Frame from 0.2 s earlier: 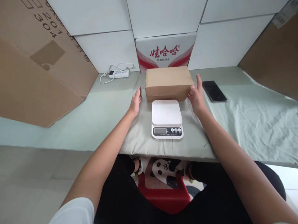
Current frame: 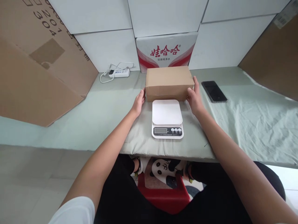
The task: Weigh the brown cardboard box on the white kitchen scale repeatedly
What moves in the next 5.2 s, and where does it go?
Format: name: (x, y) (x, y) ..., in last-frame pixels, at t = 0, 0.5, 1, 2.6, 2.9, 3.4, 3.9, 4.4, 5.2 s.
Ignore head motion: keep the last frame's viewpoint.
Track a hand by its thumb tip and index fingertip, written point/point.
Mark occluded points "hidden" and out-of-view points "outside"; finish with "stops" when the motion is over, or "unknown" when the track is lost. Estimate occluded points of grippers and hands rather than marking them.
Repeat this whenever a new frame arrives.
brown cardboard box: (169, 83) (172, 80) (174, 96) (168, 83) (168, 83) (172, 72) (174, 97) (174, 96) (171, 80)
left hand: (142, 88)/(147, 86) (135, 96)/(147, 89) (138, 113)/(148, 103) (135, 87)/(141, 84) (134, 88)/(140, 85) (140, 92)/(147, 85) (139, 114)/(149, 106) (131, 111)/(141, 100) (145, 86)/(152, 83)
right hand: (186, 89)/(191, 74) (197, 100)/(206, 70) (196, 118)/(207, 92) unknown

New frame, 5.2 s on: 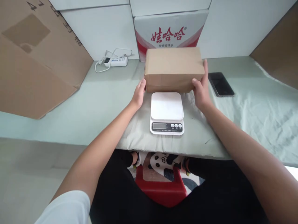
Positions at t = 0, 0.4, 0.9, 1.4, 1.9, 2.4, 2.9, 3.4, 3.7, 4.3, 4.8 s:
brown cardboard box: (173, 70) (171, 74) (176, 56) (179, 88) (174, 90) (175, 89) (174, 59) (169, 71) (169, 71) (181, 65) (177, 89)
left hand: (144, 77)/(152, 73) (137, 75)/(146, 75) (131, 76)/(145, 68) (132, 112)/(148, 100) (121, 106)/(139, 92) (127, 105)/(148, 97) (137, 62)/(151, 63) unknown
right hand: (192, 80)/(200, 56) (192, 78)/(198, 60) (196, 79)/(210, 48) (204, 112)/(220, 82) (208, 108)/(220, 78) (213, 100)/(212, 79) (211, 55)/(206, 42) (195, 69)/(196, 60) (196, 69)/(195, 62) (211, 78)/(215, 54) (210, 102)/(208, 78)

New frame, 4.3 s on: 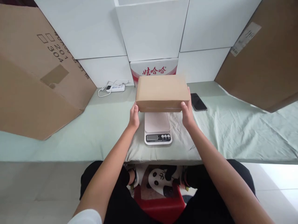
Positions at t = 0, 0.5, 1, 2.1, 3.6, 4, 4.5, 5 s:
brown cardboard box: (162, 93) (162, 109) (159, 111) (158, 95) (158, 108) (158, 107) (154, 94) (159, 108)
left hand: (133, 104)/(143, 99) (130, 122)/(142, 114) (127, 124)/(140, 116) (135, 98)/(140, 93) (130, 123)/(138, 111) (131, 119)/(141, 110) unknown
right hand: (180, 102)/(183, 86) (182, 117)/(181, 101) (183, 122)/(183, 103) (175, 96)/(179, 87) (181, 116)/(180, 100) (180, 113)/(179, 99) (168, 97)/(171, 86) (169, 100)/(170, 87)

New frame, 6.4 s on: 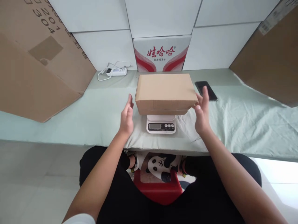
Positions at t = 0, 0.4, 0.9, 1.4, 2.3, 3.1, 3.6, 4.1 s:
brown cardboard box: (165, 94) (165, 94) (165, 94) (164, 93) (164, 82) (163, 95) stops
left hand: (127, 106)/(133, 94) (118, 107)/(127, 95) (132, 108)/(142, 99) (133, 106)/(143, 100) (133, 85)/(139, 82) (131, 106)/(141, 101) (133, 108)/(143, 101) (133, 109)/(142, 102)
right hand: (195, 107)/(203, 86) (196, 107)/(201, 88) (188, 112)/(193, 89) (187, 110)/(192, 87) (184, 87)/(191, 73) (186, 106)/(193, 85) (187, 113)/(196, 89) (185, 115)/(193, 88)

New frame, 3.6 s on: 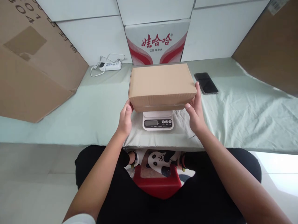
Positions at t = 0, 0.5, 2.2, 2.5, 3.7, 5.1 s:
brown cardboard box: (161, 88) (160, 88) (159, 73) (157, 72) (160, 87) (160, 75)
right hand: (185, 108)/(195, 81) (182, 110)/(191, 80) (177, 81)/(185, 65) (171, 80)/(177, 61) (182, 103)/(191, 78) (173, 80)/(183, 66)

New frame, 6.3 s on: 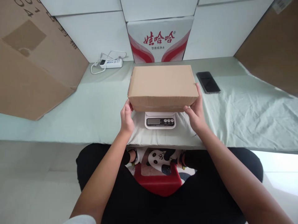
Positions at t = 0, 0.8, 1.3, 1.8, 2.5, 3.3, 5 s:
left hand: (123, 105)/(137, 97) (122, 104)/(133, 92) (121, 104)/(127, 89) (122, 104)/(126, 89) (122, 104)/(128, 89) (125, 103)/(132, 91) (118, 71)/(134, 71)
right hand: (182, 108)/(192, 84) (187, 108)/(200, 84) (199, 105)/(200, 103) (206, 97)/(214, 113) (194, 94)/(205, 105) (218, 84)/(204, 97) (182, 77)/(185, 59)

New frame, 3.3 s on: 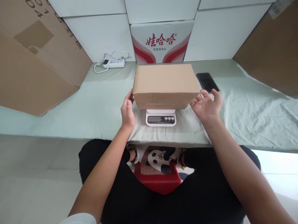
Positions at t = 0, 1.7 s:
left hand: (128, 100)/(134, 89) (121, 69)/(137, 70)
right hand: (217, 83)/(204, 96) (183, 76)/(185, 60)

